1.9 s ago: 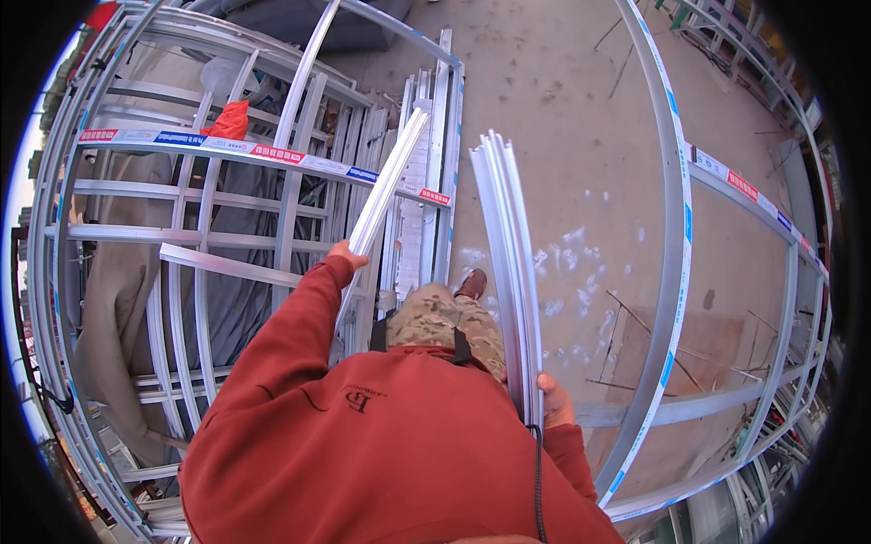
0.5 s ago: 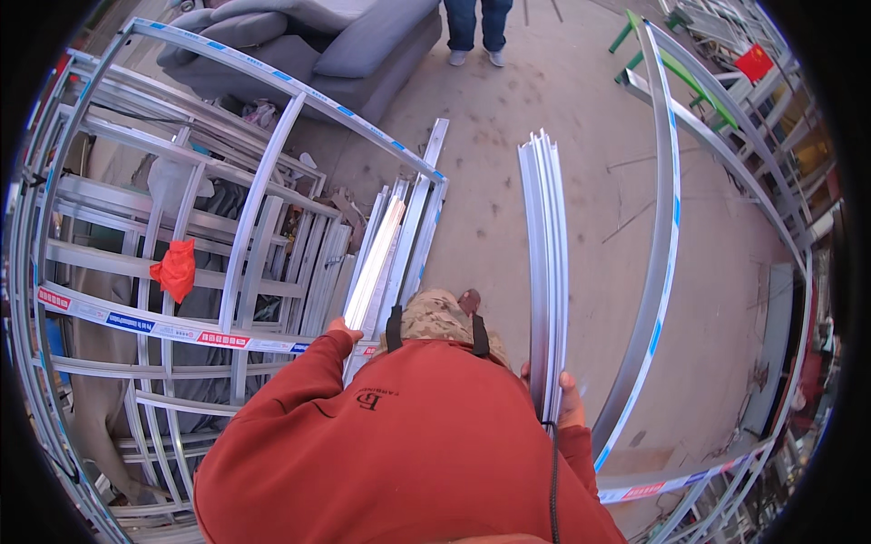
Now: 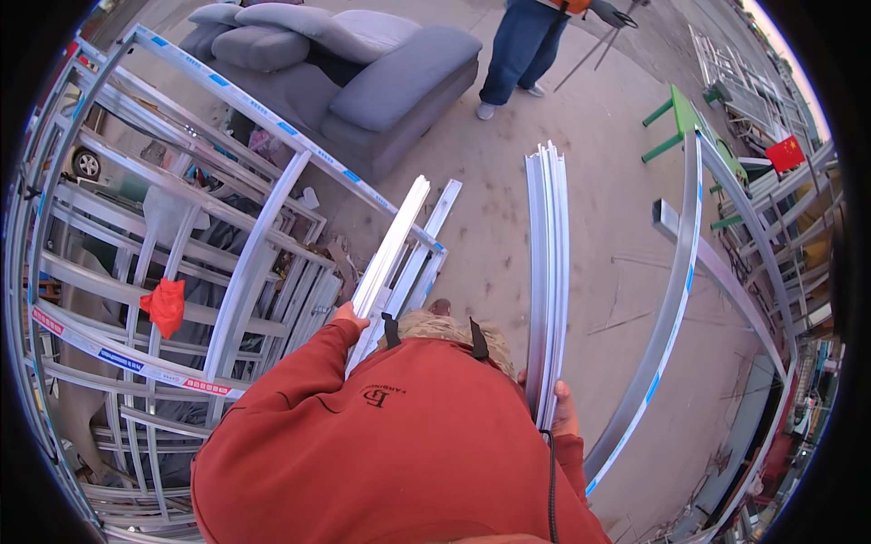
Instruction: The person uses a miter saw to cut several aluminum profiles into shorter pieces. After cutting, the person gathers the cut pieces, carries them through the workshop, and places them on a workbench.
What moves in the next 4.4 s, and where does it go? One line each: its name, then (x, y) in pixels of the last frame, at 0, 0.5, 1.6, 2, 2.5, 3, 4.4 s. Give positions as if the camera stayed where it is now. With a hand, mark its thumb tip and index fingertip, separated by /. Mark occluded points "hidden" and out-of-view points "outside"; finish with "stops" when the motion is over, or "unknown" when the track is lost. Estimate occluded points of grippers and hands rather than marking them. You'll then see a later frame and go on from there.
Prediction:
thick bundle of aluminum profiles: (548, 286) (564, 150) (522, 72) (507, 61) (585, 62) (628, 85) (699, 121)
thin bundle of aluminum profiles: (380, 265) (403, 153) (379, 81) (371, 88) outside hidden hidden
left hand: (367, 321)/(355, 309) (395, 204)/(381, 200) (377, 121)/(366, 121) (375, 117)/(361, 112) (578, 41)/(584, 66) (635, 82)/(631, 96) (709, 117)/(703, 126)
right hand: (562, 382)/(524, 377) (600, 212)/(560, 227) (532, 73)/(509, 103) (517, 60)/(503, 88) (589, 80)/(565, 89) (633, 87)/(612, 95) (672, 91)/(658, 108)

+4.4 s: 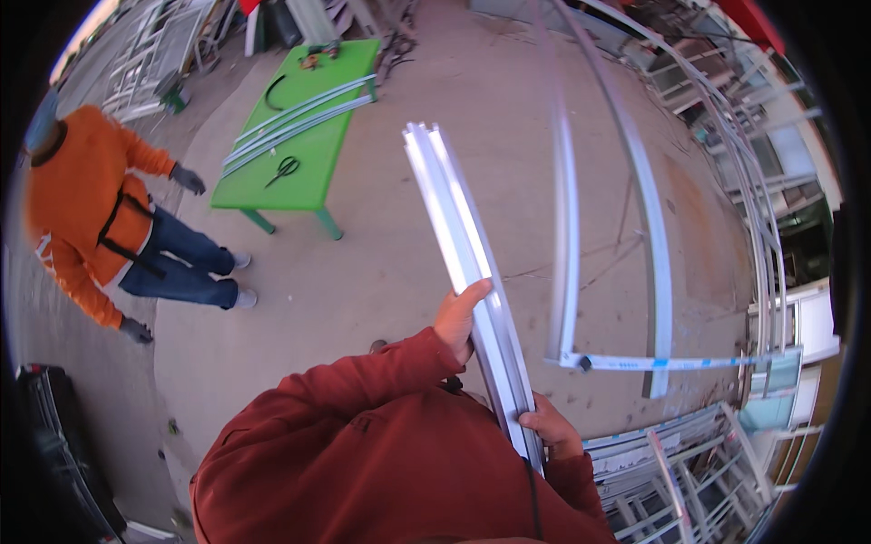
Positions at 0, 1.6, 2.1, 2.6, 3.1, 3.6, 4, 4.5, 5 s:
thick bundle of aluminum profiles: (479, 292) (455, 6) outside outside outside outside outside outside outside
right hand: (521, 419)/(501, 395) (474, 11)/(460, 27) outside outside outside outside outside outside outside

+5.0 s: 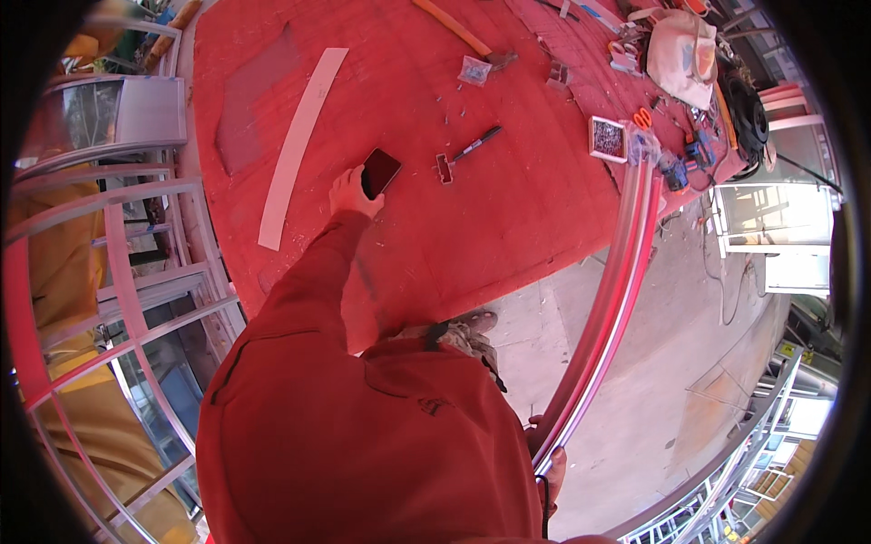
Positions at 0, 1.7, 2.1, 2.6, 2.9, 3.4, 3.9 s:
thick bundle of aluminum profiles: (608, 324) (569, 184) (568, 173) (570, 170) (569, 166) (573, 168) (564, 177)
black smartphone: (376, 175) (341, 184) (331, 176) (331, 172) stops
left hand: (381, 198)/(360, 167) (330, 211)/(348, 174) (332, 206)/(314, 178) (347, 206)/(322, 186) (346, 203)/(322, 183) (345, 197)/(323, 179) (372, 173)/(323, 170)
right hand: (564, 451)/(539, 424) (568, 229)/(580, 213) (570, 228)/(581, 217) (569, 224)/(598, 207) (569, 222)/(598, 206) (569, 226)/(595, 207) (570, 230)/(600, 216)

